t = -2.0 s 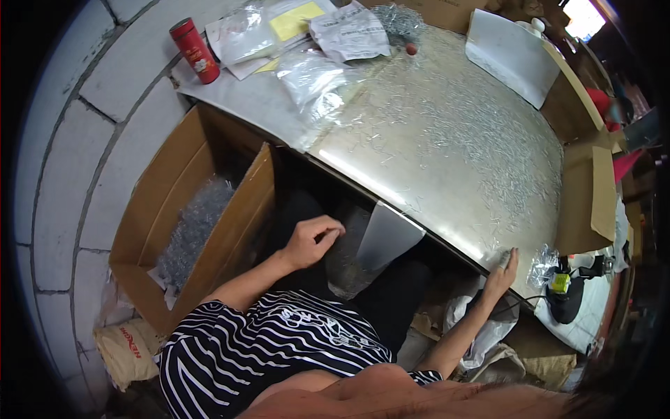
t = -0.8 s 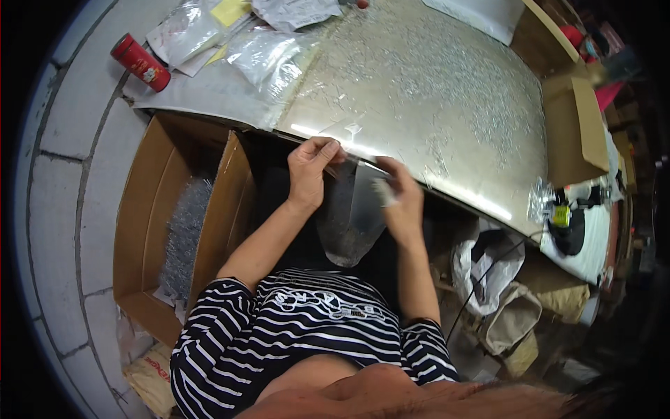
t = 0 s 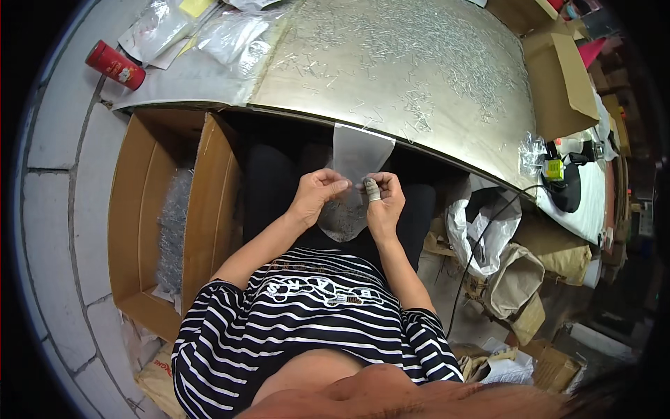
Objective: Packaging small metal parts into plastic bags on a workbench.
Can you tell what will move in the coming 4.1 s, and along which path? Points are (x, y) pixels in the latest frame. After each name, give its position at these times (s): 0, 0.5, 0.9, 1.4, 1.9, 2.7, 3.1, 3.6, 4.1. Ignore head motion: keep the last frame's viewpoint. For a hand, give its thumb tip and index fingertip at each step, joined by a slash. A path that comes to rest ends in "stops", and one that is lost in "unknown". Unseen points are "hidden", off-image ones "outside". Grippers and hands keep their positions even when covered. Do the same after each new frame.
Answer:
small clear plastic bag: (350, 201) (341, 216) (337, 229) (342, 189) (341, 196) (349, 207) (345, 215) (491, 169) (530, 153)
left hand: (344, 183)/(345, 177) (341, 197)/(341, 196) (336, 220)/(334, 218) (343, 179)/(341, 170) (341, 175)/(355, 179) (348, 213)/(357, 196) (344, 192)/(354, 207) (344, 168)/(361, 171) (348, 191)/(356, 191)
right hand: (367, 179)/(370, 179) (352, 192)/(351, 186) (352, 226)/(350, 222) (397, 85)/(415, 68) (373, 100)/(379, 78) (372, 197)/(362, 179) (368, 193)/(364, 180) (497, 169)/(497, 168) (517, 129)/(529, 117)

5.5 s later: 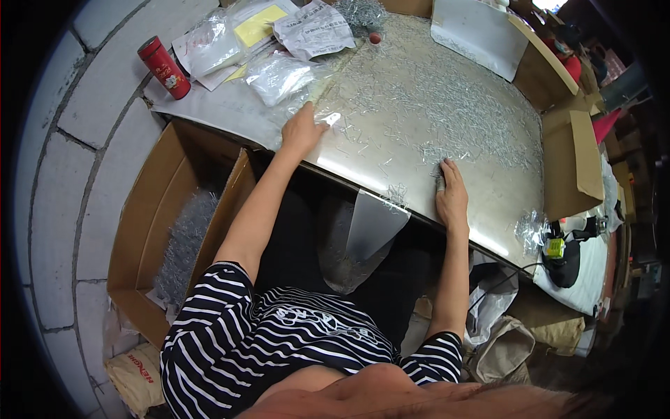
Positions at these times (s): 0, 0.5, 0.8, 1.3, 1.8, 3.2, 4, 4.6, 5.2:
small clear plastic bag: (326, 118) (371, 229) (360, 262) (347, 278) (349, 276) (352, 263) (356, 273) (497, 246) (531, 233)
left hand: (325, 121)/(315, 113) (360, 220)/(358, 211) (359, 242)/(362, 229) (342, 260)/(344, 260) (339, 264)/(338, 260) (354, 267)/(363, 253) (355, 247)/(365, 261) (371, 158)/(378, 167) (334, 175)/(341, 181)
right hand: (445, 181)/(444, 164) (371, 227)/(375, 214) (369, 244)/(374, 244) (354, 271)/(353, 264) (360, 270)/(364, 269) (377, 248)/(375, 232) (372, 257)/(375, 245) (502, 249)/(504, 248) (525, 252)/(528, 247)

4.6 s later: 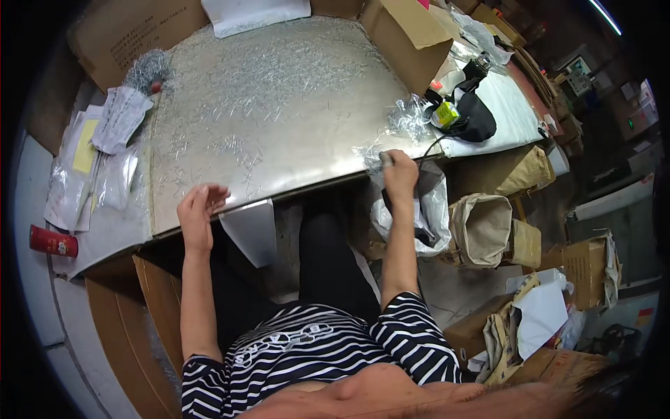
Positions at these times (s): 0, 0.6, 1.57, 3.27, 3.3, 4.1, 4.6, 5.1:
small clear plastic bag: (372, 158) (410, 119) (401, 123) stops
small clear plastic bag: hidden hidden (152, 182) (258, 274) (262, 278) (261, 268) (266, 267) (273, 269)
left hand: (203, 187)/(216, 187) (193, 223)/(203, 221) (174, 184)/(152, 179) (251, 247)/(251, 247) (256, 251)/(255, 253) (262, 248)/(256, 244) (235, 248)/(262, 255) (281, 276)/(281, 255)
right hand: (386, 155)/(388, 153) (420, 138)/(420, 132) (309, 153)/(303, 140) (262, 254)/(258, 246) (269, 261)/(265, 255) (254, 158)/(247, 144) (246, 211)/(235, 194) (279, 257)/(263, 246)

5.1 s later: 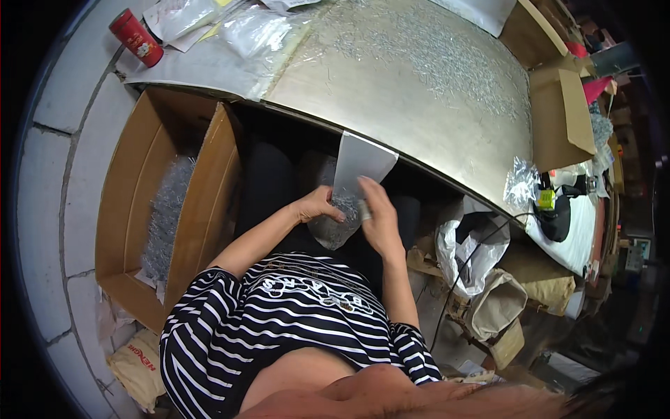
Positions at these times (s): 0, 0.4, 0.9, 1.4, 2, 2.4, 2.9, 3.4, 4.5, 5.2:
small clear plastic bag: (343, 209) (331, 224) (395, 188) (523, 175) (519, 182) stops
small clear plastic bag: hidden hidden hidden hidden (290, 55) (305, 67) (326, 100) (347, 183) (336, 205) (341, 210)
left hand: (344, 220)/(355, 203) (337, 217)/(344, 213) (333, 168)/(349, 166) (329, 177)/(341, 179) (307, 87)/(302, 69) (322, 104)/(318, 84) (314, 93)/(304, 80) (346, 169)/(348, 167) (329, 167)/(347, 185) (342, 213)/(350, 199)
right hand: (364, 205)/(360, 186) (343, 214)/(338, 202) (407, 187)/(406, 183) (520, 184)/(523, 178) (471, 103)/(486, 97) (429, 113)/(435, 94) (400, 152)/(399, 140) (357, 171)/(357, 160) (385, 134)/(387, 108) (357, 207)/(349, 191)

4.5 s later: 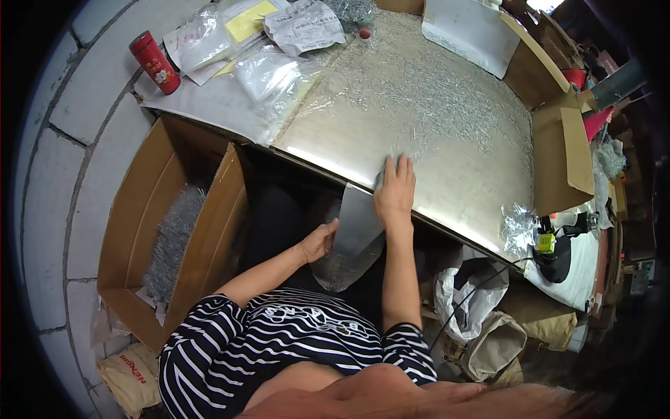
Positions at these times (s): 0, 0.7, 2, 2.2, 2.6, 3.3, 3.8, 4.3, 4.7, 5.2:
small clear plastic bag: (337, 249) (341, 255) (475, 233) (517, 223) (520, 229) stops
small clear plastic bag: hidden hidden hidden hidden hidden hidden (312, 96) (324, 113) (332, 124) (358, 208)
left hand: (333, 212)/(349, 230) (343, 257)/(352, 244) (324, 221)/(339, 226) (325, 222)/(339, 226) (312, 153)/(318, 151) (327, 141)/(333, 133) (308, 118)/(289, 91) (311, 139)/(304, 118) (313, 145)/(307, 127) (349, 186)/(346, 185)
right hand: (389, 183)/(391, 157) (357, 254)/(350, 237) (487, 230)/(489, 228) (512, 243)/(515, 231) (514, 199)/(525, 181) (477, 161)/(488, 148) (397, 154)/(409, 133) (406, 164)/(412, 140) (411, 168)/(419, 146) (383, 221)/(394, 202)

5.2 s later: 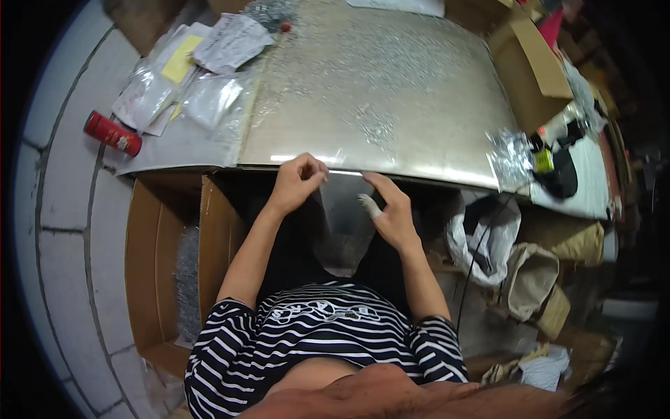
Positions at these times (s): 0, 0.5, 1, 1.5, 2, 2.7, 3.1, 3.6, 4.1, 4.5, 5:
small clear plastic bag: (337, 194) (330, 249) (338, 231) (334, 239) (337, 250) (422, 190) (501, 146) (506, 157) stops
small clear plastic bag: hidden hidden hidden hidden hidden hidden hidden (247, 116) (262, 139) (268, 136) (290, 142)
left hand: (322, 176)/(318, 176) (331, 232)/(329, 233) (333, 220)/(328, 207) (308, 200)/(333, 226) (342, 251)/(347, 235) (318, 210)/(337, 209) (305, 207)/(314, 203) (265, 132)/(243, 118) (291, 164)/(278, 143) (271, 163)/(264, 147) (287, 144)/(276, 138)
right hand: (363, 197)/(367, 176) (340, 240)/(339, 236) (402, 120)/(406, 109) (363, 182)/(350, 163) (350, 248)/(338, 237) (433, 182)/(431, 177) (509, 159)/(510, 148) (381, 96)/(389, 76) (392, 139)/(384, 119) (364, 189)/(360, 176) (344, 217)/(336, 204)

